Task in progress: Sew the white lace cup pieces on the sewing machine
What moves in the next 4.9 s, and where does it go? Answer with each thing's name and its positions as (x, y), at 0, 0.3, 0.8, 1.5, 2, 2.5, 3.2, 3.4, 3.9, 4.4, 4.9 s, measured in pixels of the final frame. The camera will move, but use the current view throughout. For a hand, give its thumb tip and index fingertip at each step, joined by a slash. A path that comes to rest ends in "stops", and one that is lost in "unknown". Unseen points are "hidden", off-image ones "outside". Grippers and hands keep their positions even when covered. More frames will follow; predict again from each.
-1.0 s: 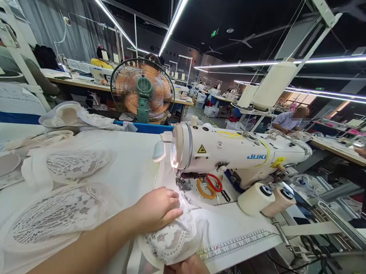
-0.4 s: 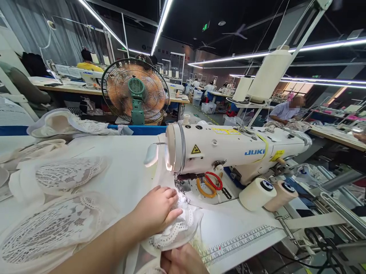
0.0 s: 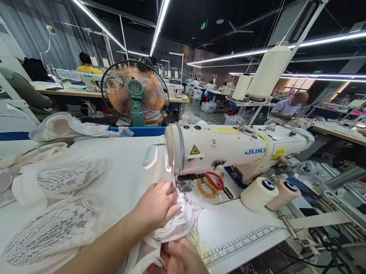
white lace bra: (163, 232) (160, 234) (155, 238) (155, 240) (155, 236) (154, 232) (155, 221) (154, 219) (150, 228) (158, 223) (163, 225)
left hand: (179, 205)/(177, 196) (175, 210)/(174, 194) (158, 221)/(172, 203) (174, 231)/(177, 228) (173, 216)/(179, 215) (167, 207)/(179, 204) (164, 191)/(174, 188) (160, 190)/(170, 186) (179, 221)/(174, 224) (164, 198)/(171, 189) (161, 204)/(171, 193)
right hand: (169, 245)/(161, 227) (165, 234)/(164, 236) (202, 214)/(188, 200) (189, 217)/(190, 225) (186, 212)/(183, 214) (187, 214)/(183, 215) (190, 221)/(187, 221) (190, 226)/(184, 219) (184, 226)/(176, 223) (176, 227)/(176, 235) (183, 221)/(186, 233)

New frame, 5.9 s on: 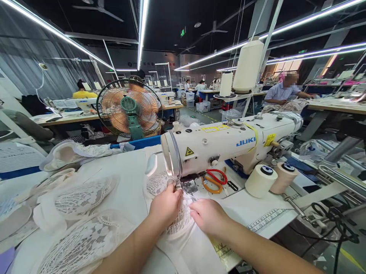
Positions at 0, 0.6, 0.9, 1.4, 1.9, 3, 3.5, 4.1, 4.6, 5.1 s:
white lace bra: (178, 220) (180, 213) (179, 212) (178, 208) (176, 207) (175, 199) (177, 201) (173, 197) (172, 192) (169, 182)
left hand: (178, 196)/(179, 196) (175, 224)/(176, 203) (174, 232)/(175, 199) (175, 226)/(175, 196) (174, 225)/(175, 196) (170, 201)/(170, 182) (169, 195)/(169, 177) (196, 266)/(197, 243) (183, 237)/(189, 230) (182, 221)/(187, 221)
right hand: (194, 212)/(197, 220) (196, 223)/(196, 225) (198, 219)/(197, 221) (198, 202)/(195, 205) (216, 261)/(223, 258) (184, 223)/(186, 200) (204, 241)/(206, 230) (219, 247)/(216, 243) (206, 233)/(205, 229) (200, 227)/(200, 221)

